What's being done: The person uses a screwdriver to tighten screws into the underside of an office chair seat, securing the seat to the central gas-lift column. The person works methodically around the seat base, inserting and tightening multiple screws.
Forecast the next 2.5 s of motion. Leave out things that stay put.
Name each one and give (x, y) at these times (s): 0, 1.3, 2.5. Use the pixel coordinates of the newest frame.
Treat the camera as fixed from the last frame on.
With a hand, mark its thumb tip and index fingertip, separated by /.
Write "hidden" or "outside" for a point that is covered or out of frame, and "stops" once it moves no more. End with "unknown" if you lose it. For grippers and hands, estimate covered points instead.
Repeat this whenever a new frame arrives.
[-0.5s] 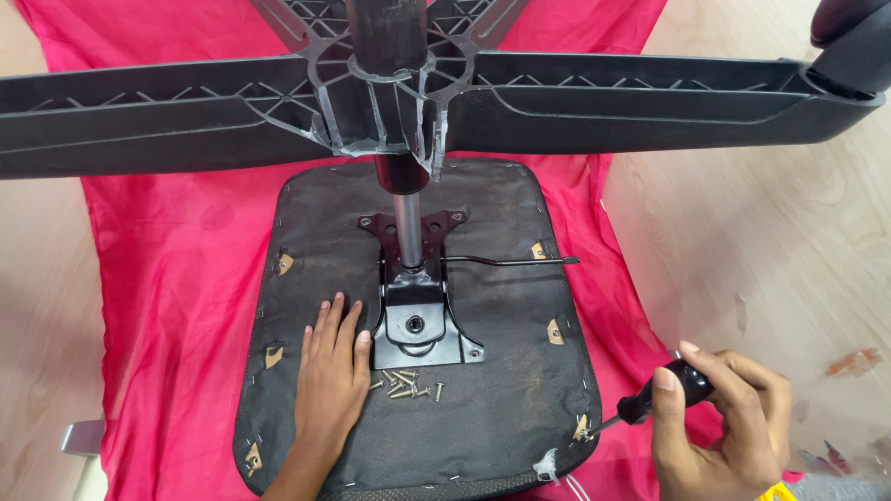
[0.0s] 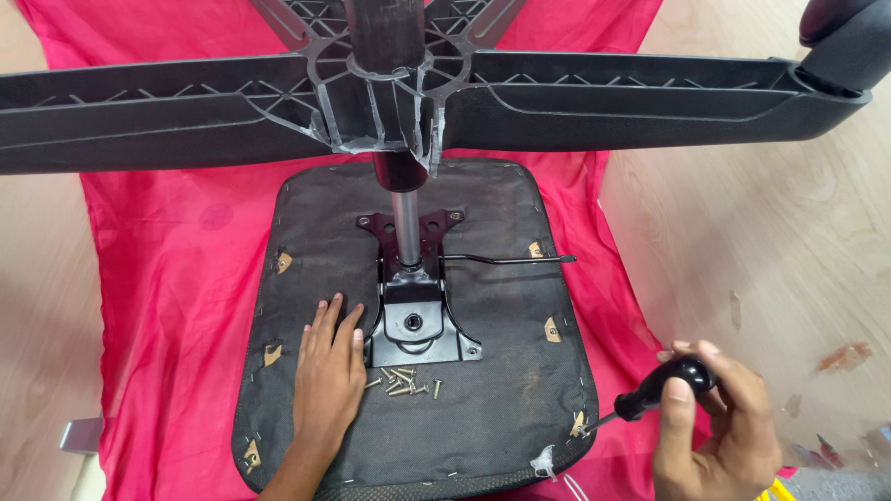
right hand: (677, 379)/(707, 354) (676, 373)/(707, 346) (669, 365)/(693, 340)

